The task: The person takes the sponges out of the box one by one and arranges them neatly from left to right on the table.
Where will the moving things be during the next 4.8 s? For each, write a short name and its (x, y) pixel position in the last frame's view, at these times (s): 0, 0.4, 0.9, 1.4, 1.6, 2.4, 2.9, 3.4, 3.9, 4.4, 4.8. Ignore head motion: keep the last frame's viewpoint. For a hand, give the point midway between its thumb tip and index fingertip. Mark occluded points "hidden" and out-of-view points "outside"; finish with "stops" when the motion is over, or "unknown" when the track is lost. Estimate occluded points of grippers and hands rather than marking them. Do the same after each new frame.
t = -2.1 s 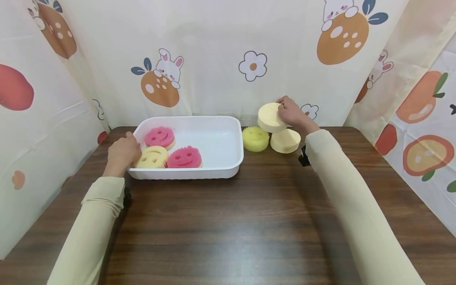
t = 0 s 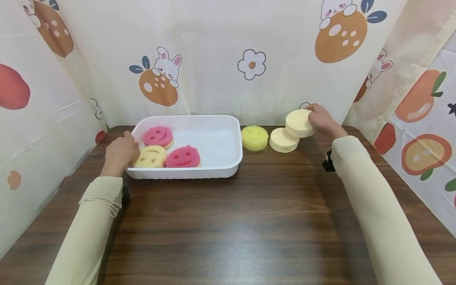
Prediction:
plain pale yellow round sponge: (300, 123) (306, 124) (314, 122) (318, 127) (318, 130) (322, 136) (320, 139) (318, 141) (317, 142) (317, 143) (313, 141)
right hand: (311, 111) (317, 112) (323, 113) (327, 117) (328, 120) (330, 126) (328, 129) (325, 130) (325, 130) (325, 129) (327, 126)

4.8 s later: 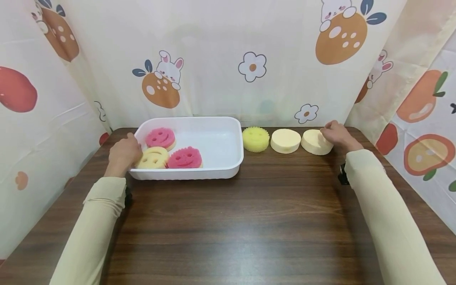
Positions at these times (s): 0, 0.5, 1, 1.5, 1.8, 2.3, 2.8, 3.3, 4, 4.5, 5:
right hand: (328, 127) (323, 119) (313, 111) (302, 106) (297, 105) (284, 100) (273, 97) (268, 96) (258, 93) (249, 93) (238, 92)

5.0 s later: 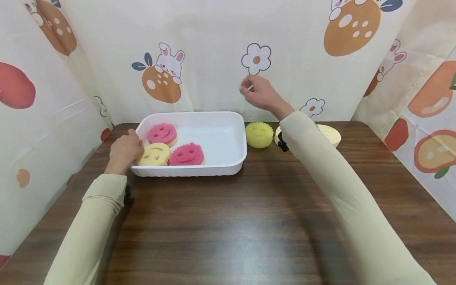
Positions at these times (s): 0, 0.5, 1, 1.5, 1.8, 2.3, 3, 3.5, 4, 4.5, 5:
right hand: (241, 86) (228, 87) (222, 87) (214, 86) (208, 88) (201, 92) (194, 94) (189, 102) (187, 111) (185, 118) (182, 125)

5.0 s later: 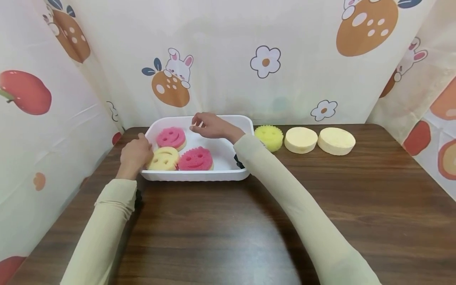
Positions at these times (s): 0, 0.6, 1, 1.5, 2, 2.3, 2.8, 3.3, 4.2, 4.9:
right hand: (190, 128) (189, 138) (189, 145) (189, 147) (188, 148) (188, 150) (190, 153) stops

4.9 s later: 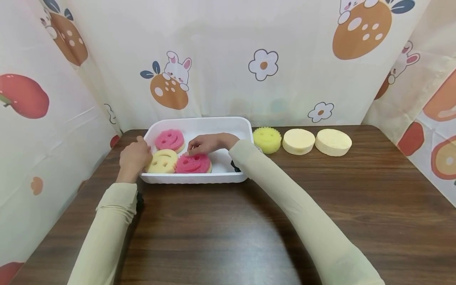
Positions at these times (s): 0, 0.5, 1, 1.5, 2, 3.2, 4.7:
pink and yellow smiley sponge: (193, 164) (193, 163) (194, 160) (198, 156) (200, 148) (208, 139) (240, 137)
right hand: (188, 156) (187, 154) (190, 151) (194, 144) (197, 137) (207, 126) (239, 125)

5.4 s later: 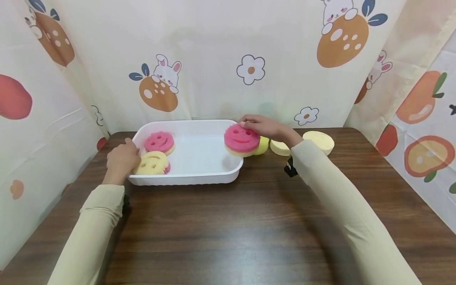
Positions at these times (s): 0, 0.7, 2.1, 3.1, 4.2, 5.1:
pink and yellow smiley sponge: (242, 140) (252, 147) (261, 161) (258, 167) stops
right hand: (240, 127) (250, 133) (257, 148) (257, 153) (260, 153) (265, 153)

